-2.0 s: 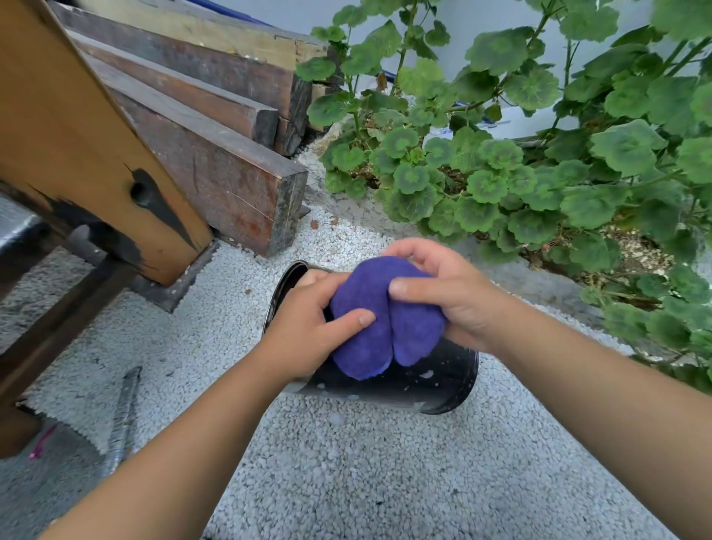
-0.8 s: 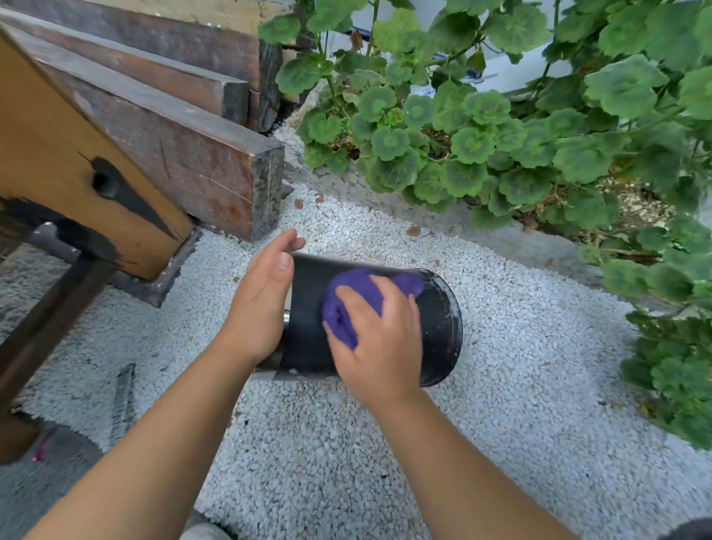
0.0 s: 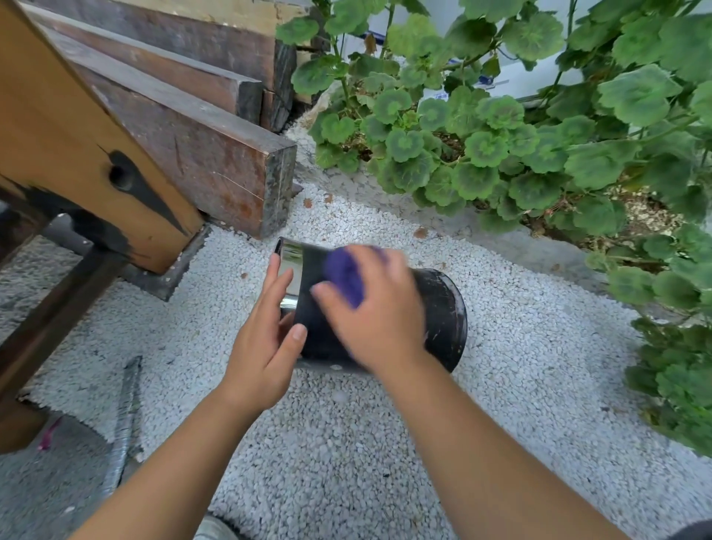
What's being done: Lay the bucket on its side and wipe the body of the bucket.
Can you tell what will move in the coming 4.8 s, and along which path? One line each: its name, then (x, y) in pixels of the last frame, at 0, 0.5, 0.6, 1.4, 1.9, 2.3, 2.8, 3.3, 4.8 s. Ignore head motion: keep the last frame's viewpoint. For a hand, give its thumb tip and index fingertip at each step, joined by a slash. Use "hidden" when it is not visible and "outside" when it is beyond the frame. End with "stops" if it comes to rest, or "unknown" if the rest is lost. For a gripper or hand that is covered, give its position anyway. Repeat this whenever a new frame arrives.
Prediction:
black bucket with silver rim: (365, 312) (367, 314) (365, 313) (376, 296) (370, 299) (349, 306) (355, 311) (348, 310) (315, 317)
purple towel: (350, 275) (421, 283) (423, 282) (440, 278) (464, 291) (442, 288) (424, 260) (348, 267) (364, 259)
left hand: (306, 316)/(293, 264) (303, 313)/(290, 262) (301, 306)/(289, 257) (342, 273)/(322, 223) (306, 281)/(297, 241) (310, 269)/(287, 210) (318, 247)/(330, 229) (326, 253)/(319, 231) (292, 302)/(278, 257)
right hand: (317, 281)/(345, 250) (405, 264)/(412, 249) (413, 260)/(417, 243) (422, 277)/(427, 260) (446, 280)/(462, 265) (439, 254)/(439, 262) (422, 233)/(431, 218) (326, 270)/(337, 250) (375, 231)/(385, 213)

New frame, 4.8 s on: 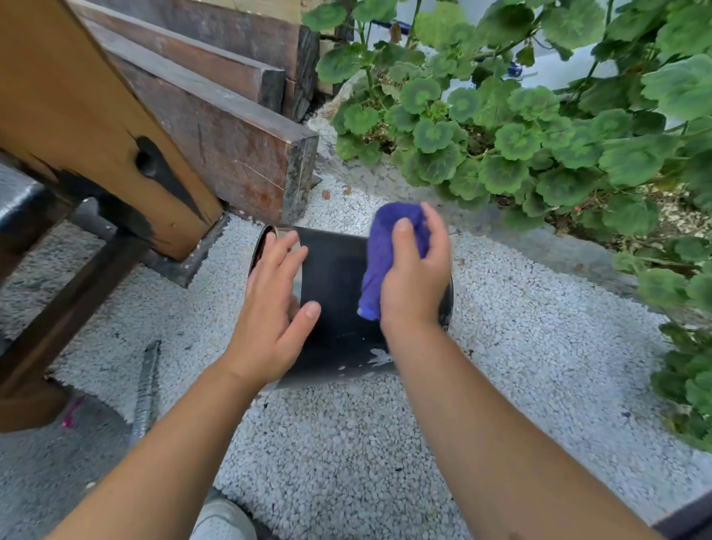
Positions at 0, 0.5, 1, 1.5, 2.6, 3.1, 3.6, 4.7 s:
black bucket with silver rim: (345, 306) (353, 298) (359, 301) (362, 294) (376, 282) (355, 282) (359, 280) (361, 283)
purple towel: (389, 251) (348, 271) (436, 271) (409, 268) (460, 306) (405, 293) (405, 273) (440, 292)
left hand: (318, 291)/(303, 246) (312, 241)/(297, 221) (327, 249)/(298, 215) (355, 308)/(319, 253) (373, 271)/(344, 217) (341, 260)/(310, 215) (348, 253)/(314, 211) (341, 261)/(310, 218)
right hand: (402, 223)/(413, 204) (328, 289)/(337, 272) (421, 278)/(426, 266) (393, 272)/(399, 256) (475, 284)/(466, 283) (413, 270)/(415, 255) (381, 274)/(407, 245) (423, 295)/(421, 286)

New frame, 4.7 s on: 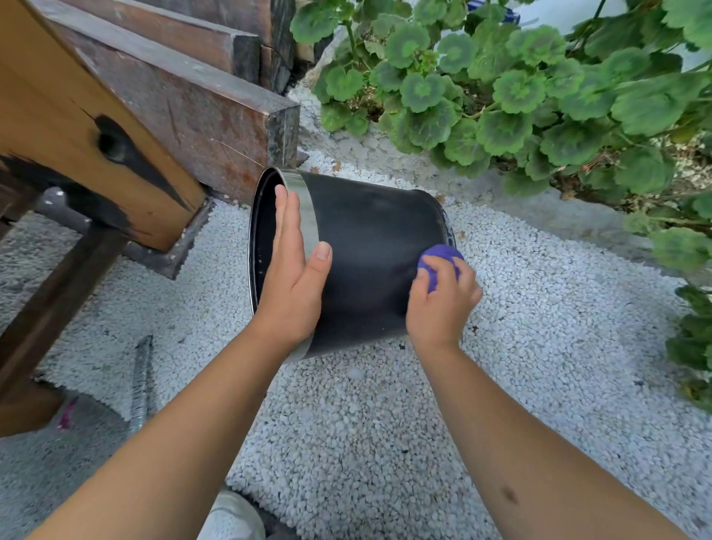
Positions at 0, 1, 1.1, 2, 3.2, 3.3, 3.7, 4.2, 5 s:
black bucket with silver rim: (350, 263) (351, 282) (354, 281) (356, 269) (354, 281) (356, 290) (360, 301) (372, 301) (365, 289)
purple towel: (439, 267) (427, 256) (403, 238) (390, 244) (452, 289) (452, 278) (448, 272) (351, 248) (446, 241)
left hand: (326, 239)/(290, 194) (334, 270)/(304, 210) (343, 268)/(320, 218) (325, 226)/(318, 190) (342, 277)/(295, 208) (325, 239)/(273, 186) (311, 250)/(283, 203) (319, 213)/(314, 197) (312, 203)/(298, 196)
right hand: (421, 272)/(419, 262) (423, 253)/(417, 238) (394, 242)/(391, 224) (379, 252)/(379, 228) (448, 267)/(452, 251) (446, 253)/(445, 238) (439, 244)/(434, 233) (325, 237)/(319, 221) (439, 247)/(435, 230)

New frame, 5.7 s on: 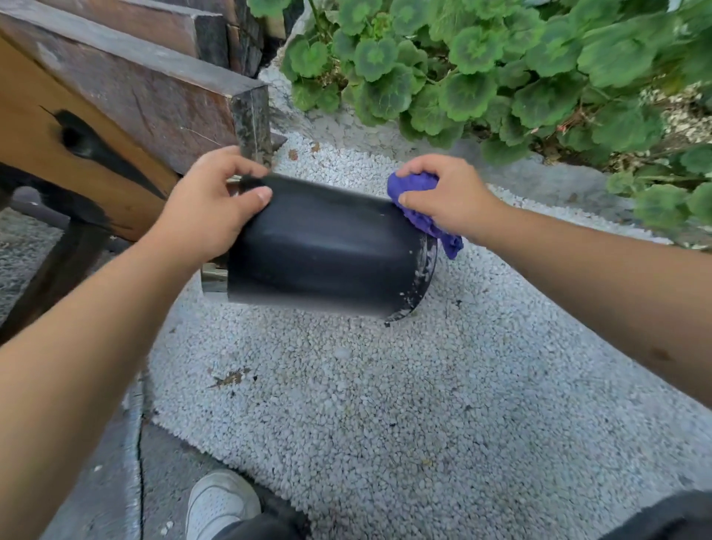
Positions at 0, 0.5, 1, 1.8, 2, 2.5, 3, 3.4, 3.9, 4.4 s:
black bucket with silver rim: (320, 247) (323, 247) (317, 234) (318, 231) (314, 282) (323, 271) (310, 263) (319, 258) (318, 257) (314, 251)
purple towel: (421, 206) (414, 239) (404, 181) (420, 192) (417, 239) (424, 229) (400, 238) (408, 288) (401, 307) (401, 285)
left hand: (265, 188)/(267, 172) (274, 187)/(255, 155) (274, 241)/(253, 197) (278, 186)/(263, 141) (304, 244)/(294, 182) (318, 289)/(293, 223) (290, 252)/(255, 190) (304, 243)/(267, 180) (285, 265)/(270, 198) (276, 270)/(266, 221)
right hand: (401, 198)/(396, 179) (407, 268)/(402, 244) (397, 203)/(390, 180) (411, 212)/(406, 188) (403, 241)/(403, 220) (413, 232)/(411, 209) (398, 265)/(392, 232) (416, 320)/(394, 296) (417, 336)/(386, 323) (404, 316)/(385, 296)

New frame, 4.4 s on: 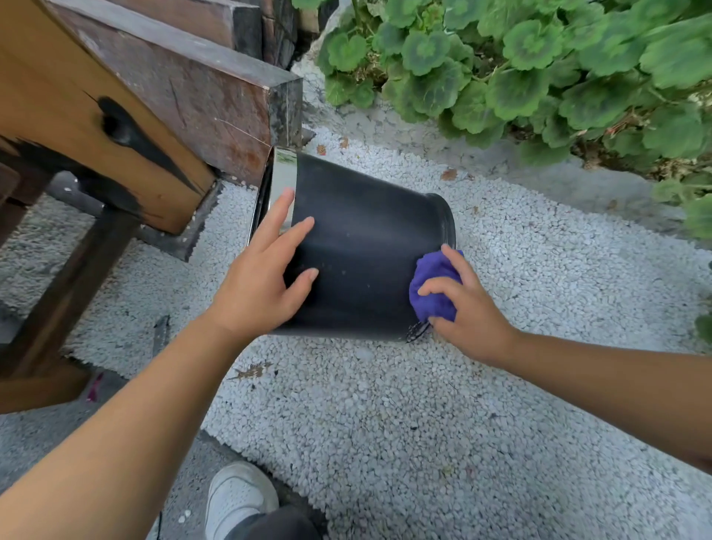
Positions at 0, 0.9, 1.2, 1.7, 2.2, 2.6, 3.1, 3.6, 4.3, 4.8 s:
black bucket with silver rim: (350, 247) (366, 274) (365, 269) (356, 268) (364, 278) (351, 269) (337, 266) (340, 280) (346, 281) (342, 274)
purple towel: (434, 286) (461, 293) (450, 324) (449, 307) (469, 271) (462, 281) (420, 361) (449, 216) (458, 249) (460, 374)
left hand: (312, 265)/(304, 215) (346, 246)/(331, 199) (332, 233)/(319, 179) (312, 321)/(285, 241) (334, 256)/(330, 193) (317, 221)/(307, 191) (303, 223)/(288, 189) (299, 254)/(289, 213) (308, 244)/(296, 209) (304, 237)/(292, 205)
right hand: (434, 318)/(417, 297) (451, 305)/(454, 271) (433, 350)/(439, 312) (432, 314)/(442, 285) (451, 260)/(453, 232) (447, 276)/(449, 245) (430, 393)/(395, 349) (440, 214)/(452, 188) (445, 253)/(433, 228) (474, 392)/(416, 342)

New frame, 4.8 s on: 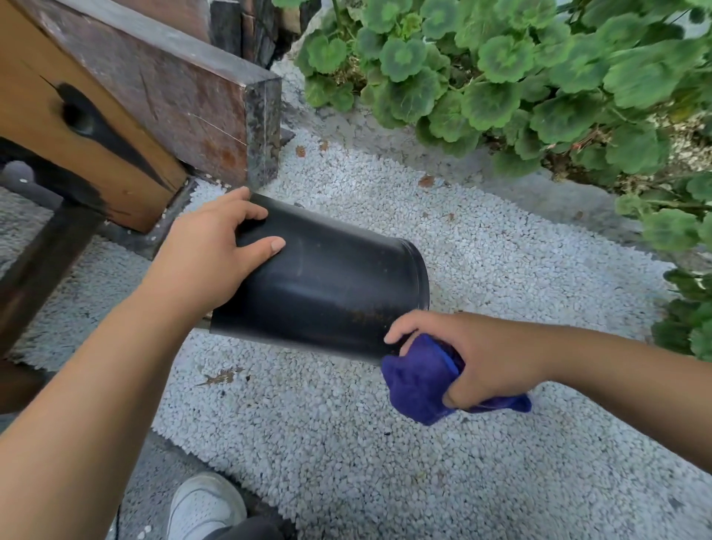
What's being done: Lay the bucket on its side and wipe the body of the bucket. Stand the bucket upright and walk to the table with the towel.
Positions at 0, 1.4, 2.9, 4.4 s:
black bucket with silver rim: (316, 278) (351, 226) (346, 246) (344, 251)
purple towel: (432, 381) (463, 279) (438, 280) (466, 206)
left hand: (278, 239)/(266, 206) (355, 139)/(340, 91) (331, 237)/(314, 179) (276, 282)/(239, 256)
right hand: (445, 399)/(389, 348) (457, 297)/(469, 252) (424, 302)/(437, 267) (400, 193)/(428, 220)

